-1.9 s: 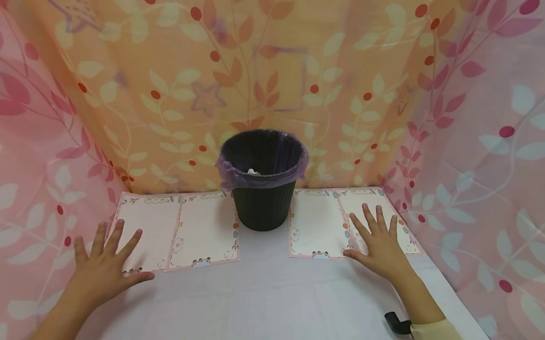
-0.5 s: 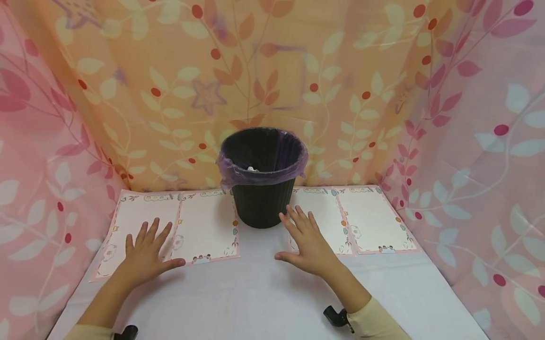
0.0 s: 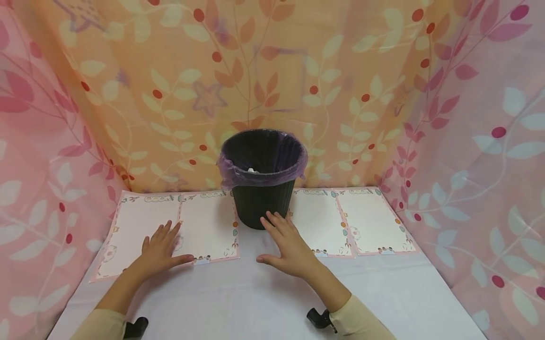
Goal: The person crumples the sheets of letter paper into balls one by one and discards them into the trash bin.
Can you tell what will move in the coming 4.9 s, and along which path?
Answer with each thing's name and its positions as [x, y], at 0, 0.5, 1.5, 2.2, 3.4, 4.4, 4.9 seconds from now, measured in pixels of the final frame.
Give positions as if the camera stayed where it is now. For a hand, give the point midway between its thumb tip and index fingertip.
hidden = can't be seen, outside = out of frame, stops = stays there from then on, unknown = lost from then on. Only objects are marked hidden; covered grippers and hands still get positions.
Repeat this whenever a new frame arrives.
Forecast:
white letter paper with pink decorated border: [207, 227] [207, 227] [201, 246] [189, 254] [189, 254] [190, 252] [188, 247]
left hand: [184, 242] [187, 248] [177, 270] [159, 281] [158, 280] [157, 244] [146, 239]
right hand: [258, 241] [247, 246] [220, 239] [209, 234] stops

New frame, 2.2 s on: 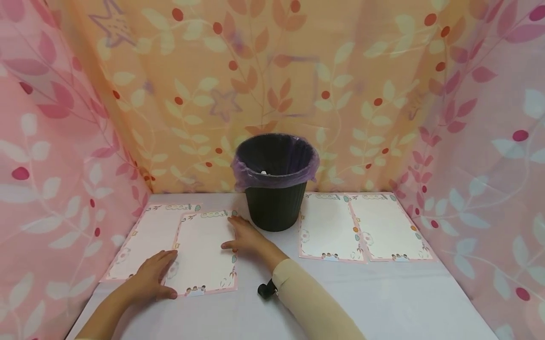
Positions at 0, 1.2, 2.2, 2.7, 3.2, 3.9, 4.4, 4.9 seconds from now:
white letter paper with pink decorated border: [204, 251] [203, 251] [204, 250] [202, 244] [198, 229] [235, 224] [260, 220] [276, 225]
left hand: [175, 276] [174, 275] [174, 241] [165, 234] [157, 238] [190, 229] [215, 219] [247, 225]
right hand: [223, 234] [223, 236] [220, 232] [222, 231] [236, 221] [274, 227] [296, 226] [304, 226]

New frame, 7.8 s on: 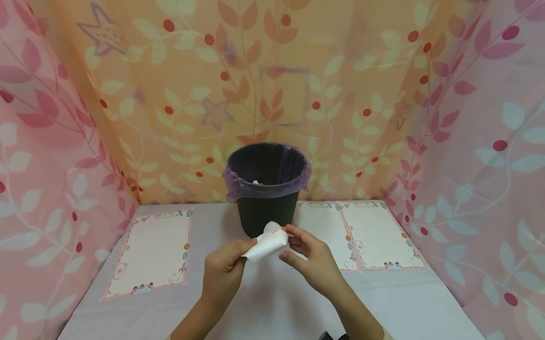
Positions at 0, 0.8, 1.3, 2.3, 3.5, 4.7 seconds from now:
white letter paper with pink decorated border: [267, 245] [281, 252] [269, 255] [260, 258] [277, 255] [272, 252]
left hand: [251, 248] [269, 252] [269, 255] [260, 257] [270, 260] [268, 254]
right hand: [281, 241] [289, 250] [276, 258] [267, 253] [283, 248] [274, 256]

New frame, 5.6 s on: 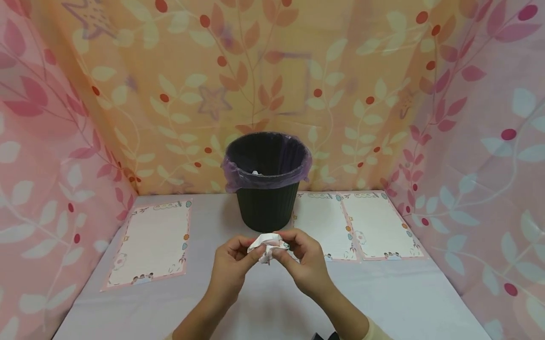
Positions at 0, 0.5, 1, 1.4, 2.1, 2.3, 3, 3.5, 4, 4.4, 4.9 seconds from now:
left hand: [263, 249] [264, 250] [255, 241] [260, 252] [259, 243] [259, 244] [266, 254] [268, 251] [268, 249] [258, 237] [238, 209]
right hand: [273, 245] [269, 252] [265, 254] [265, 257] [261, 254] [261, 255] [268, 251] [268, 245] [270, 248] [271, 244] [272, 241]

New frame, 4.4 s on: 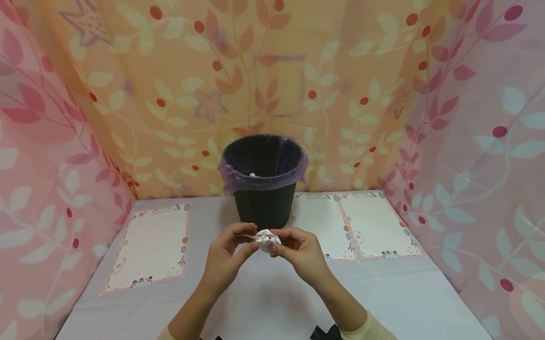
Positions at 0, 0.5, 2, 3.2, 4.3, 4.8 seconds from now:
white letter paper with pink decorated border: [267, 240] [269, 237] [270, 236] [292, 197] [288, 118] [272, 117]
left hand: [255, 238] [235, 210] [232, 160] [233, 161] unknown
right hand: [268, 244] [269, 241] [271, 239] [296, 198] [289, 115] [271, 112]

